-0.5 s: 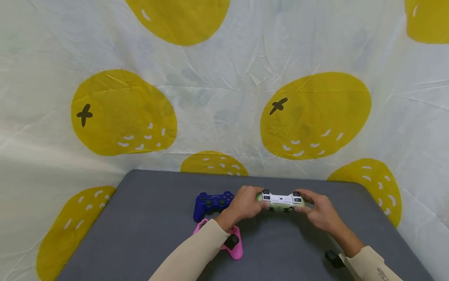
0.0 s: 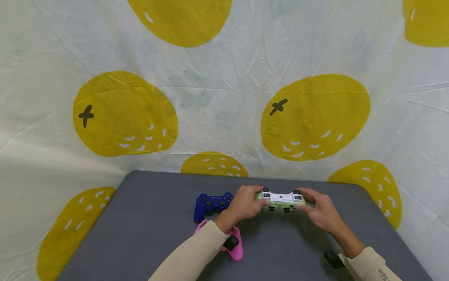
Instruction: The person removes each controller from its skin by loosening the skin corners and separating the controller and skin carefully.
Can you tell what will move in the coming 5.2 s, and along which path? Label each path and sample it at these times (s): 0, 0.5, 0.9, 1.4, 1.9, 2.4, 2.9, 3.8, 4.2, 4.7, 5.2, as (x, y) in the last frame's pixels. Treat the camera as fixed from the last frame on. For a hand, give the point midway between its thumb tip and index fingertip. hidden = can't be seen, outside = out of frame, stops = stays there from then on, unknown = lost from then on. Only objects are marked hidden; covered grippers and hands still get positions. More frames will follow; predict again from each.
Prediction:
white game controller: (282, 201) (282, 201) (282, 202) (281, 205) (279, 204) (279, 206) (278, 210) stops
light green silicone controller skin: (282, 205) (281, 205) (281, 205) (281, 207) (279, 206) (279, 209) (278, 212) stops
left hand: (273, 197) (273, 193) (271, 192) (272, 201) (268, 200) (269, 204) stops
right hand: (301, 200) (301, 199) (302, 198) (303, 198) (300, 207) (301, 210) (299, 213) (296, 212) (299, 214) stops

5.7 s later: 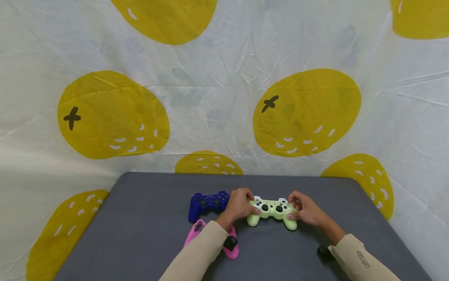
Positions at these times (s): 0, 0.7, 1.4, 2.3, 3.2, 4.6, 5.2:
right hand: (293, 211) (292, 210) (291, 211) (282, 205) (284, 208) (270, 212) (282, 208)

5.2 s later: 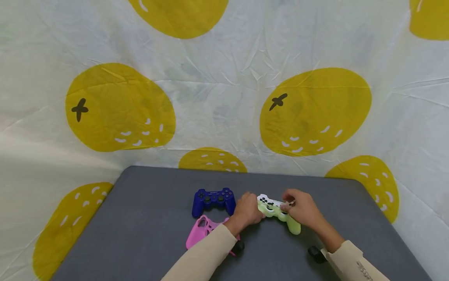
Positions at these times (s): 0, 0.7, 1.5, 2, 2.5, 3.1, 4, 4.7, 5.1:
right hand: (286, 207) (297, 219) (297, 220) (296, 225) (298, 218) (299, 216) (300, 220) stops

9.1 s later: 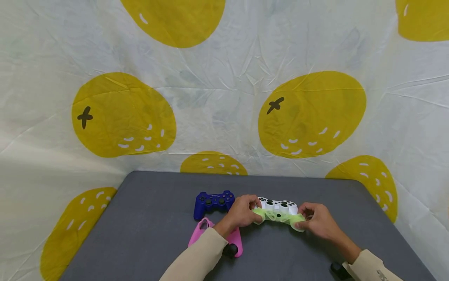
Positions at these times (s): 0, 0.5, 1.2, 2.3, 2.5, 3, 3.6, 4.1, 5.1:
light green silicone controller skin: (279, 217) (279, 218) (278, 223) (272, 219) (272, 222) (275, 225) (275, 225) (278, 228) (283, 233)
left hand: (265, 217) (266, 216) (267, 220) (266, 215) (265, 213) (265, 212) (266, 218) (269, 218) (273, 222)
right hand: (301, 223) (301, 222) (299, 226) (292, 222) (290, 220) (289, 224) (292, 217) (293, 216) (296, 221)

